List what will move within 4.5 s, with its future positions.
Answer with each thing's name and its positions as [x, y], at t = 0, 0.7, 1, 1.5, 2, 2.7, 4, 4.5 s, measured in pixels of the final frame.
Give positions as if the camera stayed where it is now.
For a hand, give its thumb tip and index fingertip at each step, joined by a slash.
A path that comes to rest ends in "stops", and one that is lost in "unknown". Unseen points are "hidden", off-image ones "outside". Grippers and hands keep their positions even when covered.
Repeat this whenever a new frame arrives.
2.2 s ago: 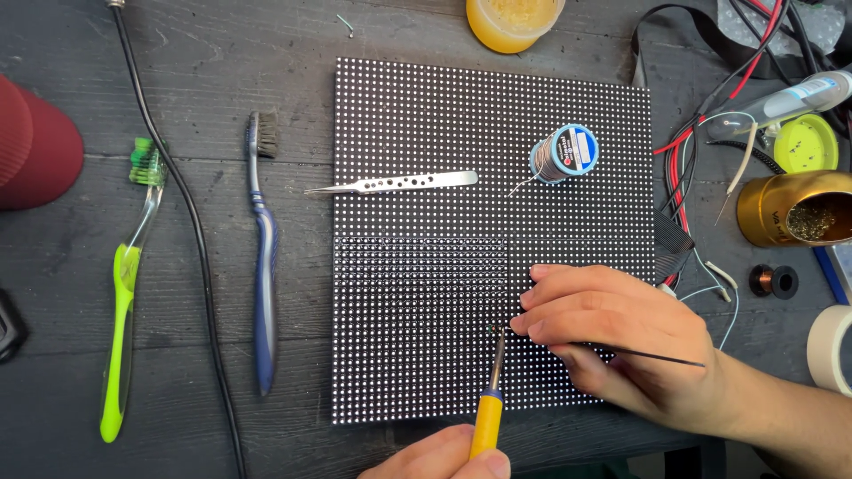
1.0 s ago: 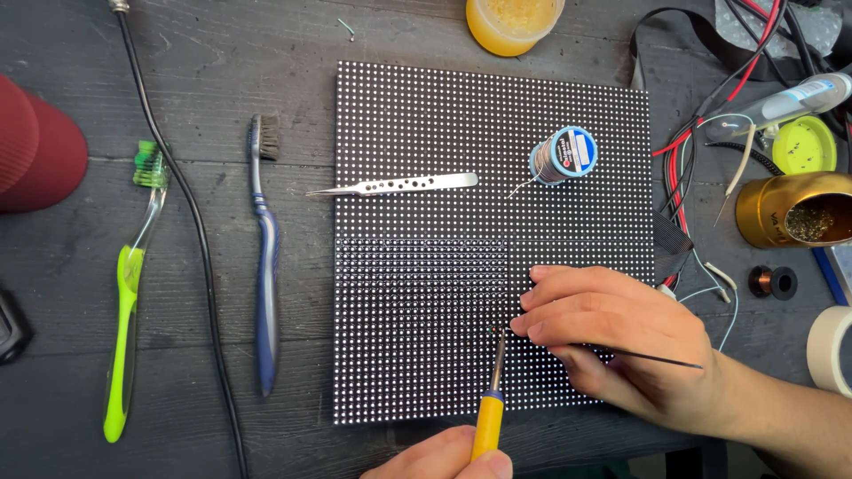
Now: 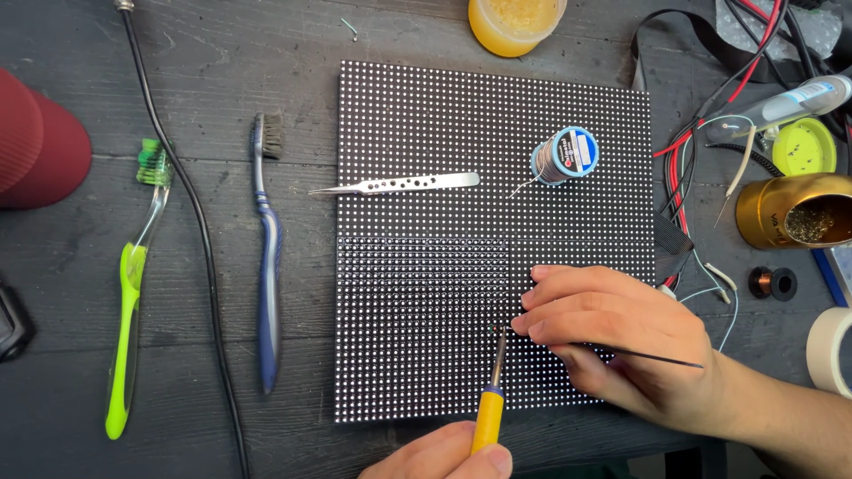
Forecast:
black tweezers: [619, 350] [621, 352] [620, 351] [620, 352] [620, 351] [617, 353] [620, 353] [640, 335]
left hand: [485, 459]/[504, 452] [485, 459]/[500, 463] [487, 458]/[503, 455] [488, 459]/[504, 457] [491, 462]/[505, 448] [483, 465]/[497, 467] [479, 475]/[495, 470] unknown
right hand: [566, 351]/[533, 336] [564, 352]/[537, 338] [565, 352]/[534, 337] [563, 352]/[535, 337] [565, 354]/[535, 335] [561, 354]/[534, 339] [566, 353]/[536, 338] [588, 347]/[557, 333]

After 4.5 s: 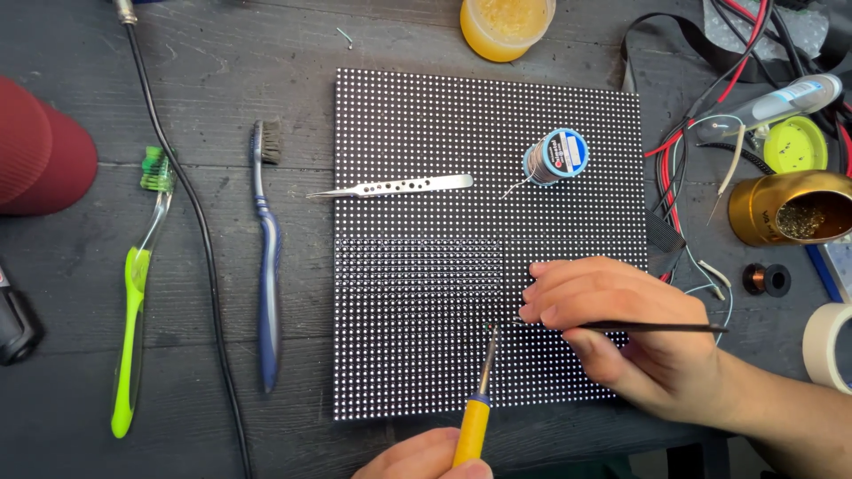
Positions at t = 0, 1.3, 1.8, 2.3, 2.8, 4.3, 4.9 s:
soldering iron with yellow and blue handle: hidden outside outside outside outside [591, 421] [578, 416]
black tweezers: [626, 326] hidden hidden hidden [549, 263] [538, 270] [541, 272]
right hand: [577, 339]/[547, 326] outside outside unknown

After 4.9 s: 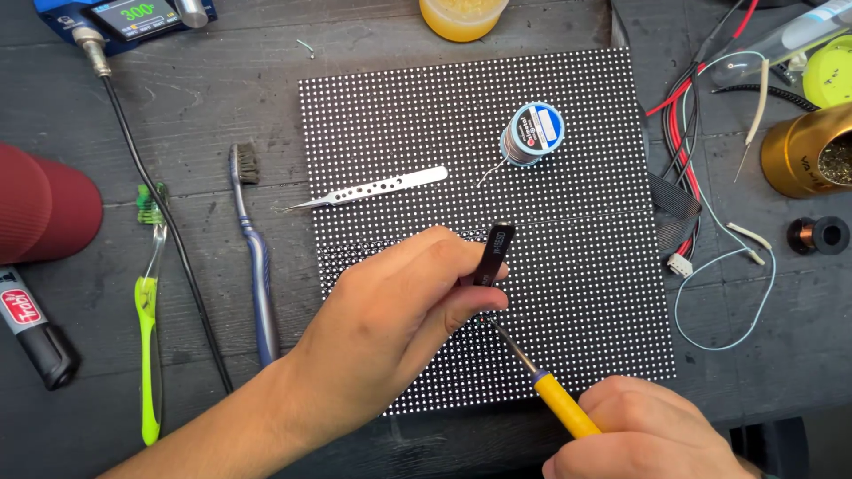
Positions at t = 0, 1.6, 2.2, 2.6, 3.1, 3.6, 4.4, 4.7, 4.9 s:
soldering iron with yellow and blue handle: [564, 404] hidden hidden hidden [568, 373] [544, 421] [548, 411] stops
black tweezers: [489, 265] hidden hidden hidden [502, 250] [474, 267] [474, 272] [477, 281] [478, 280]
left hand: [499, 301]/[496, 274] [434, 369]/[436, 331] [427, 366]/[424, 331] [431, 374]/[433, 331] [465, 344]/[470, 299] [480, 325]/[466, 306] [489, 316]/[477, 297] stops

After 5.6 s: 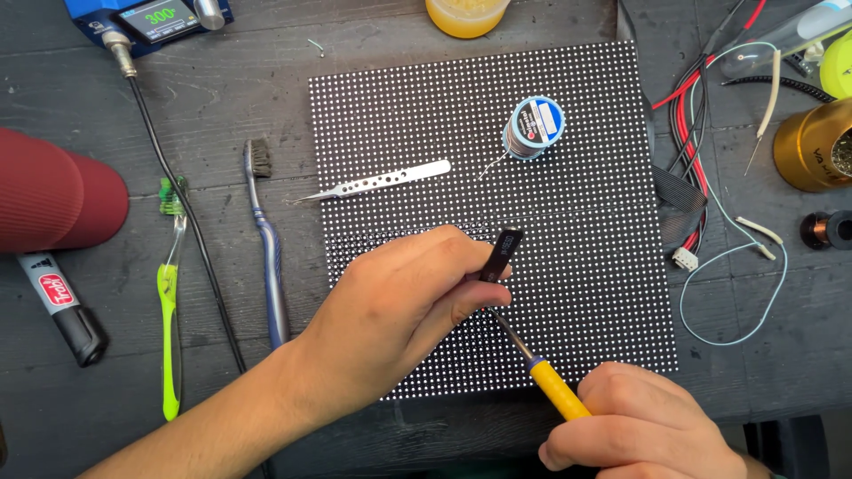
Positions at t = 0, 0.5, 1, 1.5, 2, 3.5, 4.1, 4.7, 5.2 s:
soldering iron with yellow and blue handle: [559, 391] [561, 394] [570, 396] [719, 456] [760, 462] [668, 456] [668, 452] [633, 441] [572, 445]
black tweezers: [494, 266] [493, 269] [462, 214] stops
blue spool of solder wire: [534, 128] [534, 128] [534, 128] [534, 128] [564, 133] [449, 302] [443, 302] [391, 217] [364, 142]
left hand: [502, 295]/[488, 283] [505, 297]/[493, 283] [458, 232]/[496, 200] [566, 215]/[581, 126] [680, 213]/[645, 130] [522, 356]/[472, 304] [515, 353]/[465, 301] [409, 260]/[398, 187] [401, 167]/[360, 118]
right hand: outside/[612, 476] [587, 477]/[595, 475] outside outside outside outside outside outside outside

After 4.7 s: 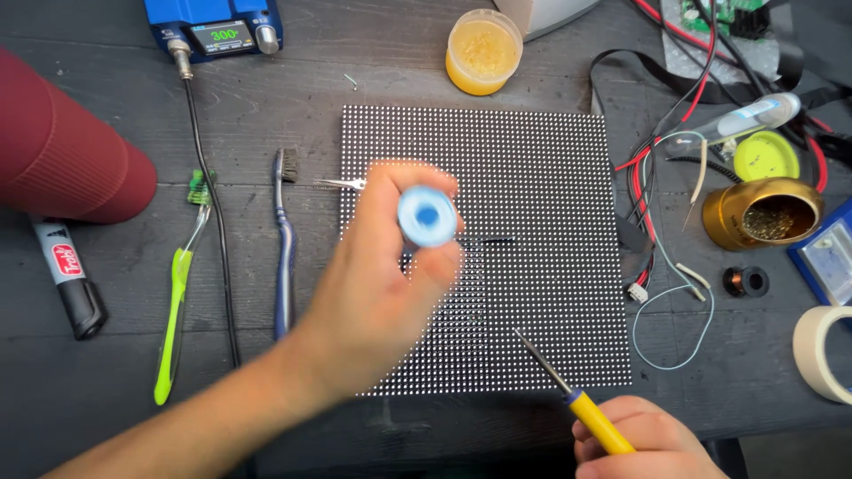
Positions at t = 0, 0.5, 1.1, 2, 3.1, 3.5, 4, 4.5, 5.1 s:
soldering iron with yellow and blue handle: [600, 424] [556, 418] [539, 394] [534, 398] [554, 376] stops
black tweezers: [467, 242] [467, 242] [466, 245] [479, 239] [439, 276] [442, 302] [444, 323] [449, 382] [448, 388]
blue spool of solder wire: [427, 218] [397, 161] [406, 174] stops
left hand: [455, 243]/[448, 190] [432, 183]/[410, 140] [469, 254]/[456, 247] [473, 253]/[499, 211] [472, 299]/[481, 279] [475, 307]/[484, 288] [478, 307]/[491, 296] [494, 327]/[496, 322] [499, 330]/[496, 325]
right hand: outside/[580, 472] [571, 476]/outside [576, 477]/[577, 476] [549, 457]/[562, 474] [606, 458]/[598, 468] [633, 445]/[599, 460] [608, 438]/[601, 457] [595, 437]/[602, 458] [600, 434]/[601, 456]

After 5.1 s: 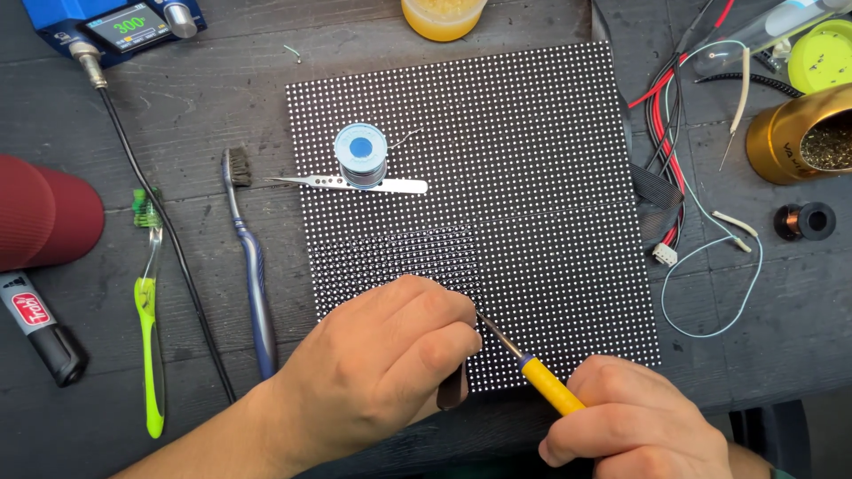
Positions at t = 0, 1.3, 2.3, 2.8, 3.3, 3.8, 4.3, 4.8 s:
soldering iron with yellow and blue handle: [551, 386] [550, 390] outside outside outside outside outside [691, 393]
black tweezers: [454, 377] [456, 378] [456, 388] [455, 381] [441, 375] [441, 373] [420, 332] [400, 292]
left hand: [470, 349]/[465, 344] [473, 348]/[469, 345] [479, 356]/[493, 354] [482, 358]/[497, 360] [477, 356]/[485, 353] [470, 351]/[482, 345] [454, 286]/[454, 247] [390, 238]/[362, 183]
right hand: [604, 474]/outside outside/[612, 477] outside outside outside outside outside outside

